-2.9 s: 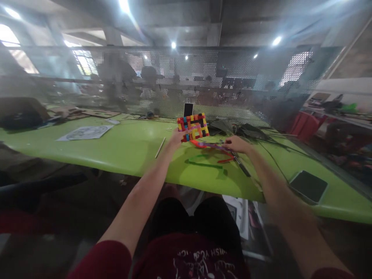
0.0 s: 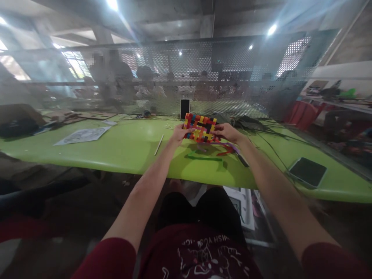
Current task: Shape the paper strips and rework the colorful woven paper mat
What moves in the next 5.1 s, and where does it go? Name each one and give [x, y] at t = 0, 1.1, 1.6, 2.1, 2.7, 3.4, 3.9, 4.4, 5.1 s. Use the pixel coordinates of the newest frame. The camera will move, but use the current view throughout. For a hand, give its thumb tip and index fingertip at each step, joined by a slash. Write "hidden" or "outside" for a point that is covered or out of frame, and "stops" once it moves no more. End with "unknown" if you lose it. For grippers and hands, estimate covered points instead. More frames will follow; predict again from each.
colorful woven paper mat: [201, 129] [199, 128] [198, 127] [188, 122] [192, 124] [201, 138] [202, 137] [199, 138] [197, 136]
pink paper strip: [202, 129] [208, 131] [213, 130] [227, 137] [217, 142] stops
left hand: [197, 129]/[193, 126] [194, 129]/[191, 126] [193, 128]/[190, 125] [185, 122]/[183, 119] [192, 128]/[190, 124] [199, 141]/[198, 138] [199, 140]/[196, 138] [199, 138]/[196, 136] [199, 138]/[196, 134]
right hand: [210, 134]/[211, 134] [213, 132]/[214, 135] [220, 131]/[219, 134] [225, 132]/[222, 131] [204, 125]/[202, 122] [203, 130]/[205, 132] [208, 127]/[208, 126] [205, 127]/[206, 127] [198, 129]/[201, 127]

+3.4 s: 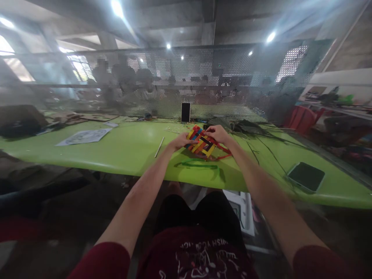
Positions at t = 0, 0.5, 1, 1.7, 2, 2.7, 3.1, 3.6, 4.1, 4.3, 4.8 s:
colorful woven paper mat: [201, 141] [202, 140] [198, 141] [197, 139] [199, 140] [203, 140] [203, 142] [194, 139] [177, 142] stops
yellow paper strip: hidden [203, 141] [202, 142] [197, 144] [198, 145] [198, 150] [204, 139] [226, 119] [218, 119] stops
green paper strip: [200, 166] [200, 166] [200, 166] [200, 166] [200, 166] [200, 166] [200, 166] [200, 166] [200, 166] [210, 167] [210, 158]
left hand: [199, 143]/[198, 141] [199, 143]/[196, 141] [199, 141]/[196, 139] [199, 141]/[196, 137] [199, 142]/[197, 138] [199, 135]/[198, 138] [199, 136]/[198, 139] [192, 134]/[190, 135] [178, 135]/[175, 125] [213, 178]/[219, 165] [214, 149]/[213, 147]
right hand: [203, 133]/[205, 135] [208, 130]/[208, 129] [205, 130]/[206, 130] [198, 132]/[201, 130] [199, 131]/[202, 130] [206, 126]/[208, 126] [211, 122]/[212, 122] [241, 115]/[241, 116] [230, 119]/[233, 119] stops

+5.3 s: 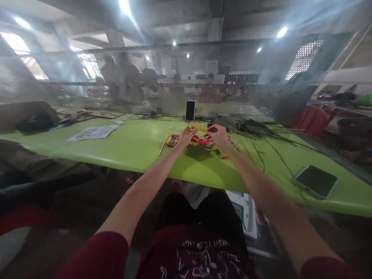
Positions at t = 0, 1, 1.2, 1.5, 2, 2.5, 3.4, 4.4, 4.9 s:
yellow paper strip: [199, 127] [198, 142] [199, 144] [199, 148] [203, 141] [201, 137] [188, 145] [185, 131] [181, 132]
left hand: [197, 128]/[196, 130] [207, 143]/[206, 144] stops
right hand: [207, 132]/[208, 131] [204, 129]/[206, 128] [204, 129]/[206, 128] [203, 128]/[206, 131] [203, 132]/[206, 136] [203, 133]/[206, 136] [203, 139]/[205, 143] [201, 151]/[204, 153] [202, 144]/[206, 147]

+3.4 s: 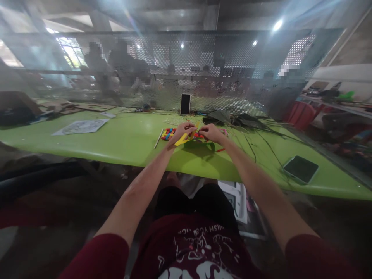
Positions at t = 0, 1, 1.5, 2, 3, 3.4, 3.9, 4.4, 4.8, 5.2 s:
yellow paper strip: [184, 139] [180, 125] [176, 126] [190, 122] [170, 122] [170, 124] [168, 115] [183, 124] [195, 130] [197, 129]
left hand: [199, 128]/[196, 130] [183, 115]/[180, 119] [171, 113]/[170, 116] unknown
right hand: [198, 133]/[200, 138] [196, 145]/[200, 147] [197, 138]/[201, 141] [202, 128]/[206, 130] [219, 122]/[228, 121] [221, 116]/[227, 118] [199, 132]/[201, 132] [204, 121]/[209, 126] [204, 121]/[210, 127] [201, 122]/[213, 127]

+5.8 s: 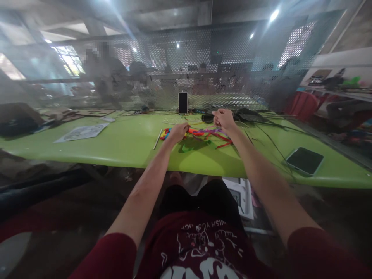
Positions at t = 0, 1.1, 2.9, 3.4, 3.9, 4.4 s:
left hand: [187, 127]/[188, 130] [197, 126]/[191, 131] [193, 128]/[190, 132] [194, 127]/[190, 132] stops
right hand: [210, 109]/[220, 114] [204, 125]/[202, 125] [203, 118]/[215, 121] [207, 116]/[216, 119] unknown

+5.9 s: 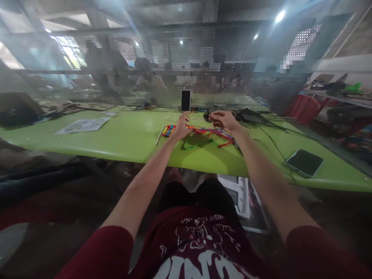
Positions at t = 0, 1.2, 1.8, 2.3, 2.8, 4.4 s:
yellow paper strip: [191, 126] [193, 128] [182, 116] [191, 135] [196, 128] [201, 120]
left hand: [194, 129]/[191, 113] [195, 129]/[201, 115] [192, 132]/[190, 110] [191, 130]/[195, 114] [200, 125]/[199, 122] [185, 113]/[184, 120]
right hand: [211, 116]/[212, 116] [208, 120]/[209, 120] [212, 116]/[212, 115] [210, 118]/[211, 117] [205, 123]/[207, 122] [225, 107]/[226, 112]

